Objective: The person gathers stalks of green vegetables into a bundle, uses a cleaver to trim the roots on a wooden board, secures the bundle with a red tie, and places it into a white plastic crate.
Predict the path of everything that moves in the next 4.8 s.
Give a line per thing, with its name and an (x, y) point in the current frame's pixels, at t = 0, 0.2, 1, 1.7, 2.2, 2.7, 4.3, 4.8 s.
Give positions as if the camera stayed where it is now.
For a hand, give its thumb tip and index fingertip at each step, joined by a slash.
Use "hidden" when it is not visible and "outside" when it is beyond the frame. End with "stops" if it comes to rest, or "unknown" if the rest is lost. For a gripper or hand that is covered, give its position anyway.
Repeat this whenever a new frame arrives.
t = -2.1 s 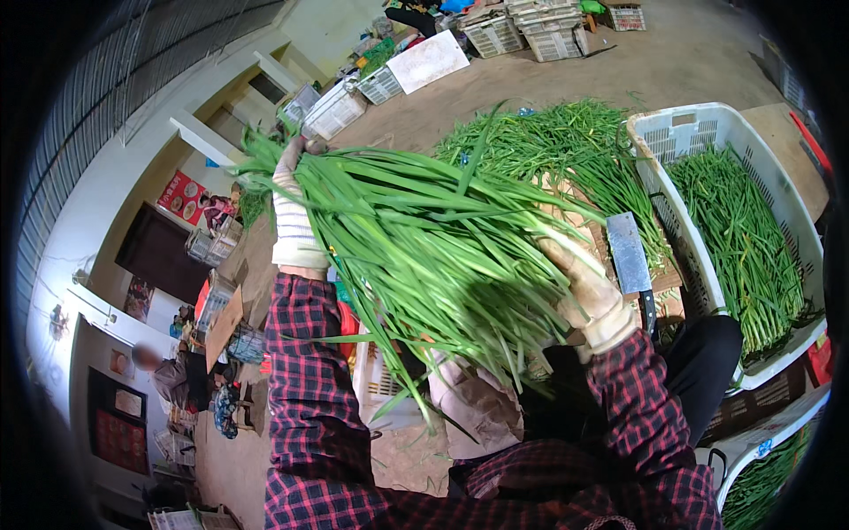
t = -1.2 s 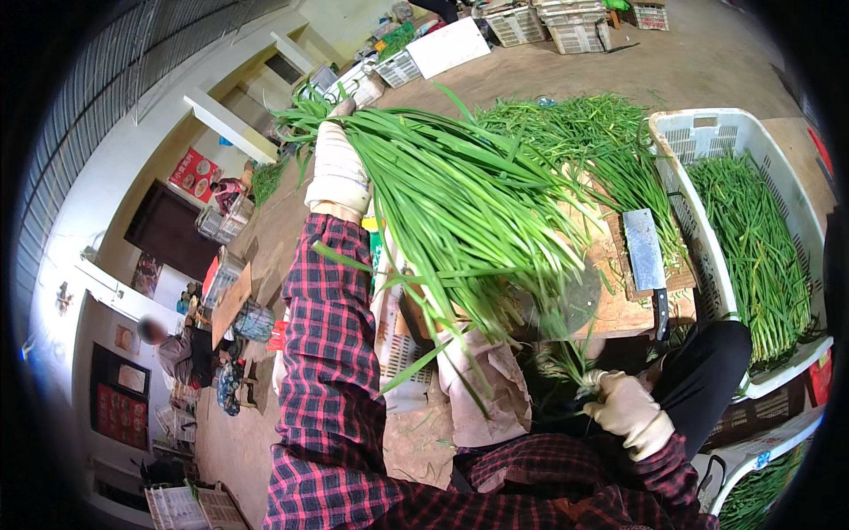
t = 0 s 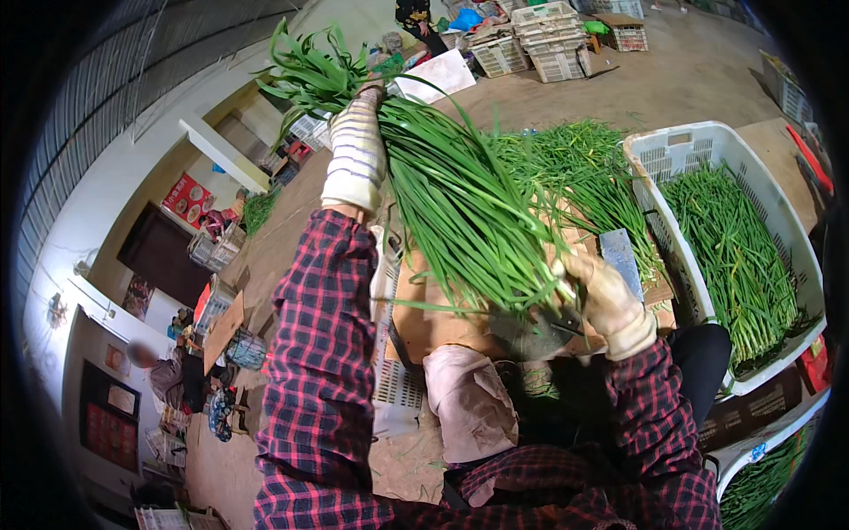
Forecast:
bunch of green chives: (444, 185) (484, 186) (460, 181) (447, 192) (418, 205) (437, 216) (434, 234) (430, 240)
left hand: (369, 81)/(382, 84) (368, 94)/(380, 95) (377, 95)/(382, 101) (337, 133)/(360, 127) (316, 160)/(340, 148) (328, 155)/(350, 143) (327, 158)/(348, 156) (326, 156)/(340, 163)
right hand: (563, 253)/(552, 272) (590, 324)/(582, 348) (564, 380)/(571, 368) (523, 305)/(509, 302) (553, 317)/(567, 275) (586, 343)/(585, 335) (557, 340)/(563, 305) (560, 330)/(572, 296)

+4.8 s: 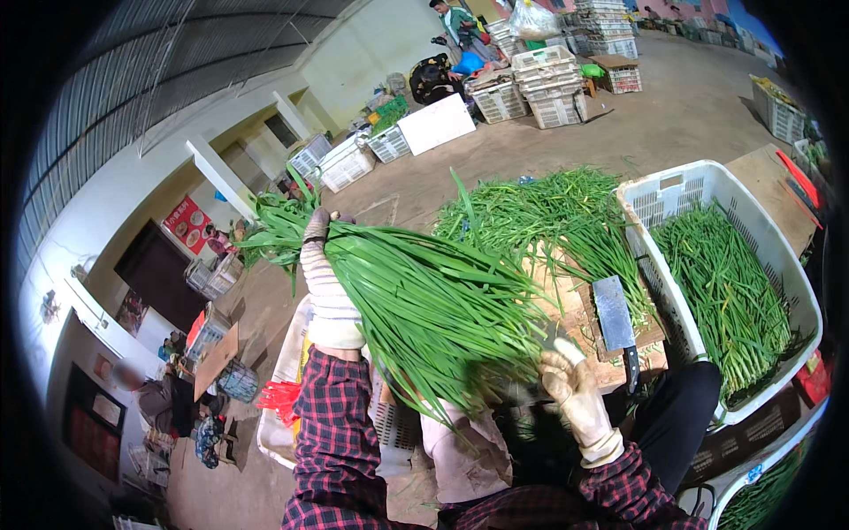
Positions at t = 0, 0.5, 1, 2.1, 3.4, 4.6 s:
bunch of green chives: (411, 298) (403, 314) (386, 315) (407, 329) stops
left hand: (311, 212)/(324, 219) (308, 220)/(321, 226) (276, 236)/(293, 251) (275, 233)/(290, 242) (286, 237)/(302, 241) (301, 253)/(314, 266)
right hand: (539, 380)/(550, 346) (511, 412)/(504, 393) (528, 389)/(536, 354) (580, 388)/(588, 340) (568, 434)/(566, 411) (584, 381)/(584, 384)

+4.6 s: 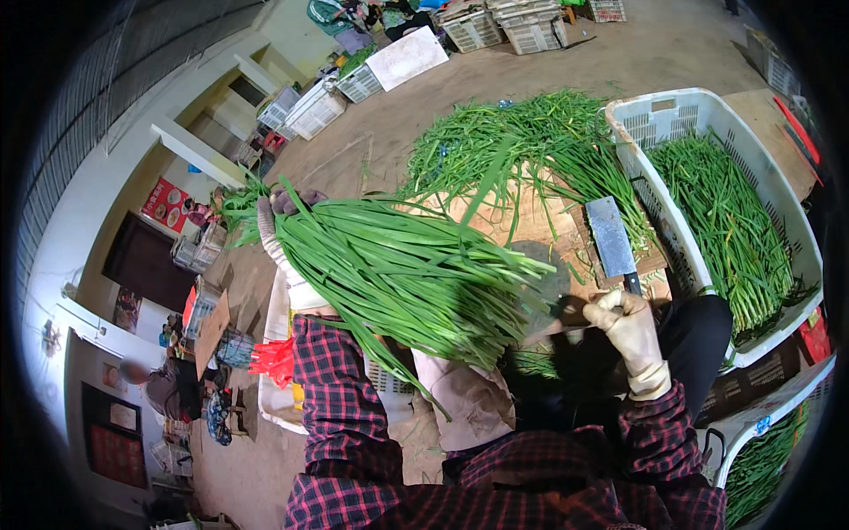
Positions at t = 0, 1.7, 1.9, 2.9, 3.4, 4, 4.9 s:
bunch of green chives: (391, 265) (423, 144) (410, 174) (487, 295) (478, 293) (485, 288) (492, 293)
cleaver with black handle: (613, 246) (613, 246) (614, 244) (547, 198) (518, 166) (491, 138) (490, 170)
left hand: (266, 196)/(281, 206) (370, 105)/(384, 115) (350, 122)/(352, 121) (426, 262)/(436, 262) (428, 263)/(435, 265) (437, 252)/(444, 255) (438, 259)/(446, 259)
right hand: (590, 310)/(590, 314) (608, 360)/(614, 337) (619, 322)/(638, 301) (567, 221)/(569, 204) (487, 141)/(487, 140) (517, 144)/(511, 129) (500, 172)/(494, 164)

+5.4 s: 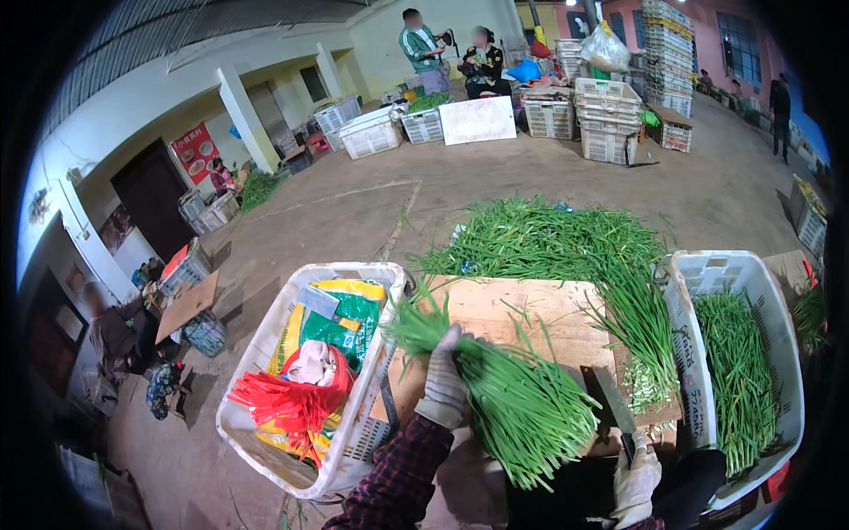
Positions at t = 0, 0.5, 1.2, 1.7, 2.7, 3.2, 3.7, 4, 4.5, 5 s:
bunch of green chives: (504, 391) (502, 359) (509, 410) (491, 354) (496, 330) (520, 310) (535, 341) (526, 344) (515, 365) (500, 363)
left hand: (455, 328)/(464, 336) (466, 283)/(472, 290) (460, 284)/(471, 304) (412, 199)/(424, 220) (455, 188)/(471, 211) (471, 183)/(478, 187) (506, 217)/(503, 224) (497, 228)/(496, 237) (479, 234)/(480, 245) (430, 228)/(436, 249)
right hand: (624, 454)/(640, 439) (626, 448)/(649, 425) (575, 465)/(549, 468) (594, 494)/(591, 501) (571, 474)/(575, 478) (536, 447)/(551, 442) (561, 461)/(565, 462) (568, 456)/(575, 461) (589, 409)/(588, 403) (632, 471)/(628, 469)

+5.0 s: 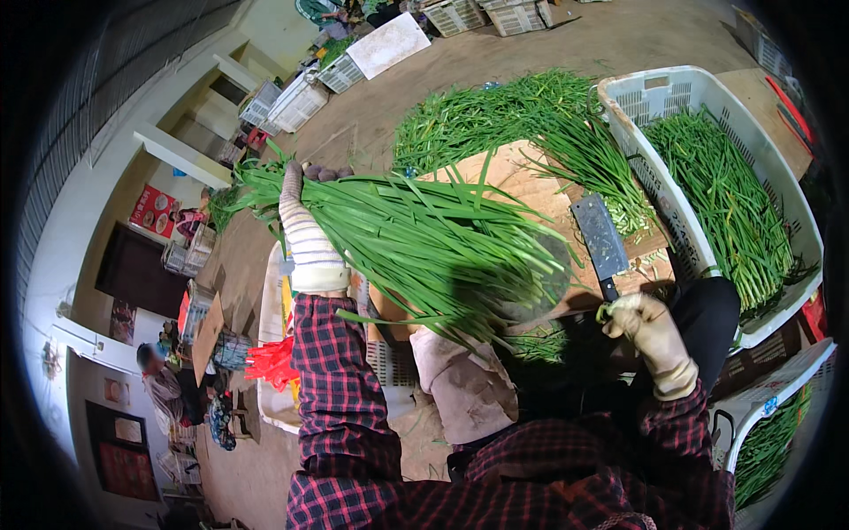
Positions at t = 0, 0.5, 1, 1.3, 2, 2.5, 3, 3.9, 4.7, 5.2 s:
bunch of green chives: (411, 241) (411, 240) (419, 233) (416, 232) (399, 229) (399, 231) (394, 233) (433, 220) (461, 260) (493, 353)
left hand: (293, 161)/(307, 174) (287, 163)/(301, 175) (284, 156)/(303, 163) (284, 156)/(302, 162) (260, 159)/(280, 163) (266, 166)/(284, 173) (257, 162)/(277, 169) (413, 175)/(420, 182) (471, 268)/(473, 239) (439, 451)/(463, 424)
right hand: (614, 313)/(612, 311) (552, 334)/(558, 333) (544, 285)/(547, 280) (541, 326)/(555, 326) (544, 234)/(555, 232) (580, 295)/(581, 275) (532, 291)/(526, 294) (547, 347)/(548, 331) (568, 272)/(518, 299) (542, 317)/(513, 321)

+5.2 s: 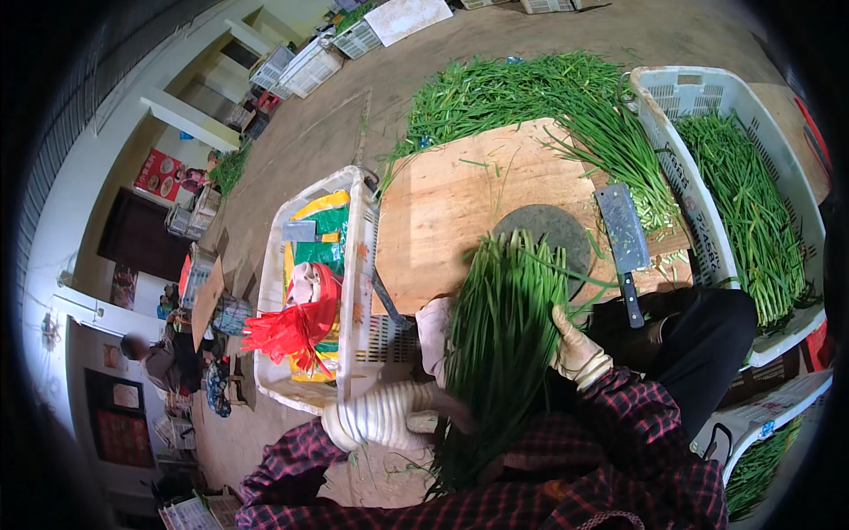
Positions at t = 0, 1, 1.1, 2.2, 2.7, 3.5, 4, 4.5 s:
bunch of green chives: (504, 338) (542, 333) (542, 327) (478, 322) (484, 346) (506, 366) (492, 365) (512, 371)
left hand: (440, 439)/(468, 413) (541, 345)/(549, 338) (542, 347)/(548, 335) (485, 380)/(505, 349) (488, 366)/(502, 368) (492, 394)/(510, 398) (479, 386)/(501, 388) (497, 393)/(517, 400)
right hand: (559, 306)/(528, 306) (554, 326)/(544, 317) (554, 326)/(545, 314) (549, 311)/(565, 259) (566, 269)/(567, 246) (585, 259)/(599, 260) (557, 313)/(552, 289) (551, 284)/(563, 278)

